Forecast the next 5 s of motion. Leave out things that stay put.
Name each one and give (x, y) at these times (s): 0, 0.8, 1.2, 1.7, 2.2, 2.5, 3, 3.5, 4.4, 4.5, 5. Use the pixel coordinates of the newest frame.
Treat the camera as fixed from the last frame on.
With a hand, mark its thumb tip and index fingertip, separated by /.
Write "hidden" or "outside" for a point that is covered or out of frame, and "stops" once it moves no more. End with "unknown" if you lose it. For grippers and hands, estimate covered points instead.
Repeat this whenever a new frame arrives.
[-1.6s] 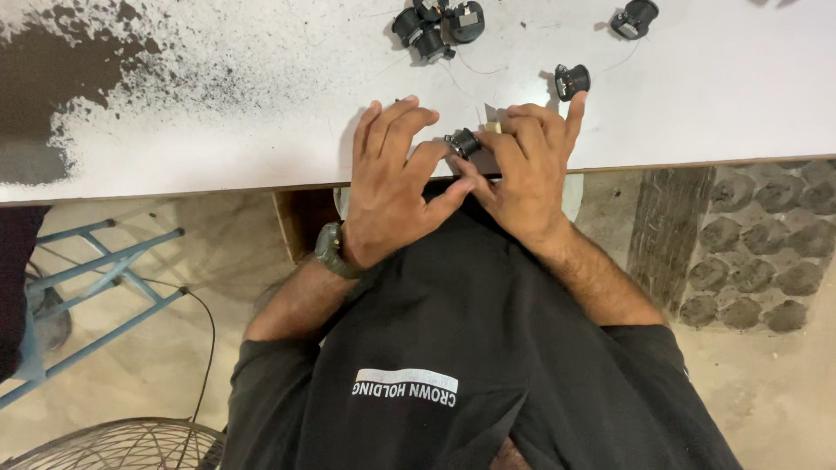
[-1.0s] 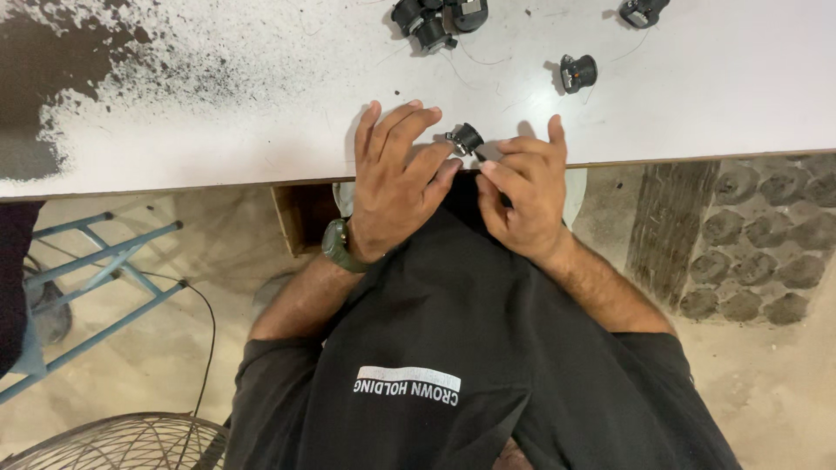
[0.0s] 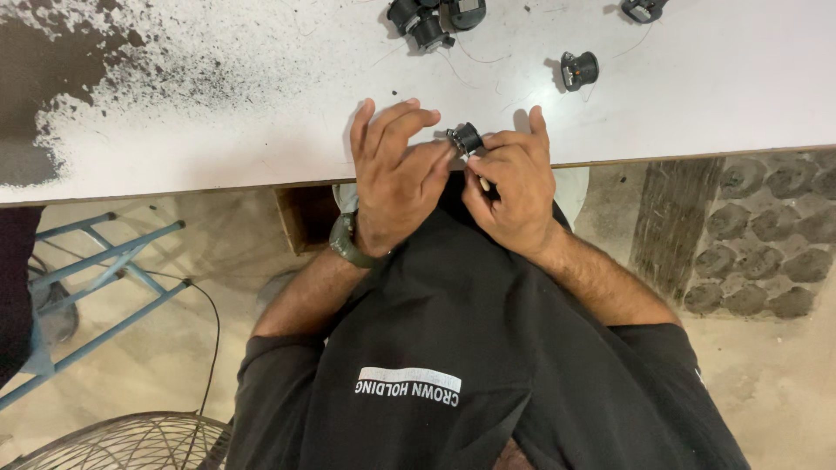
black plastic coil bobbin: (466, 138) (467, 136) (464, 133) (462, 134) (468, 130) (469, 135) (457, 146) (466, 143) (472, 145) (483, 132) outside
black plastic coil bobbin: (428, 33) (428, 33) (428, 33) (428, 33) (428, 33) (428, 33) (428, 33) (428, 33) (428, 33) (428, 33) (436, 78)
small blade cutter: (482, 180) (483, 181) (484, 179) (481, 179) (500, 103) (498, 110) (481, 116) (481, 180) (487, 182) (502, 172) (507, 125)
left hand: (447, 150)/(443, 149) (454, 149)/(451, 148) (443, 152)/(443, 146) (442, 151)/(442, 150) (449, 146)/(439, 138) (434, 146)/(434, 146) (432, 152)/(429, 140) (446, 160)/(439, 154) (458, 160)/(450, 152) (455, 141)/(447, 127) (436, 94)/(429, 58)
right hand: (473, 167)/(475, 165) (471, 168)/(477, 165) (475, 167)/(477, 165) (476, 159)/(469, 159) (469, 147)/(483, 118) (465, 153)/(482, 128) (456, 161)/(469, 135) (475, 174)/(478, 168) (482, 168)/(482, 168) (498, 152)/(497, 148) (505, 150)/(491, 131)

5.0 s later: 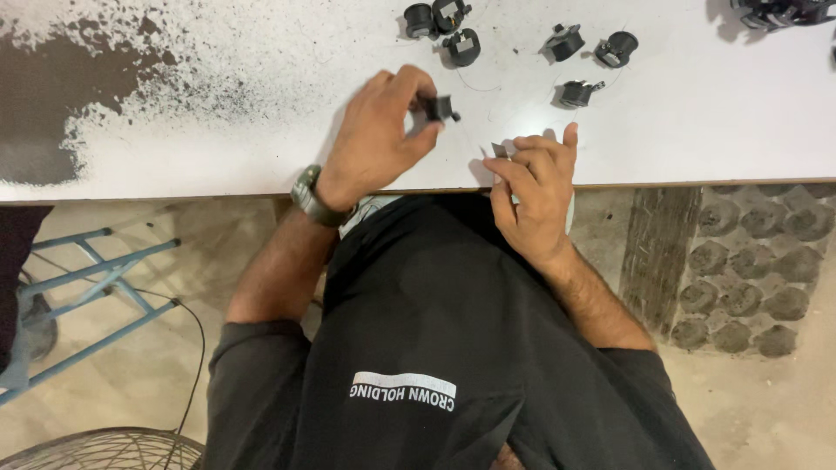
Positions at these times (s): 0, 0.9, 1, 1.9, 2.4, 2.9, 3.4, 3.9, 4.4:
black plastic coil bobbin: (439, 108) (460, 162) (458, 163) (460, 163) (455, 163) (456, 159) (459, 156) (455, 165) (454, 169)
small blade cutter: (502, 154) (488, 149) (497, 145) (475, 205) (479, 184) (483, 161) (487, 138) (487, 143) (480, 147)
left hand: (438, 124)/(433, 92) (445, 178)/(445, 171) (443, 178)/(441, 176) (450, 177)/(447, 178) (441, 176)/(440, 175) (441, 175)/(441, 170) (438, 168)/(436, 148) (435, 175)/(440, 173) (430, 175)/(424, 171)
right hand: (499, 177)/(487, 158) (465, 184)/(475, 159) (470, 184)/(478, 160) (464, 193)/(467, 190) (464, 193)/(465, 197) (464, 181)/(458, 182) (462, 176)/(475, 147) (455, 184)/(467, 159) (459, 188)/(468, 161)

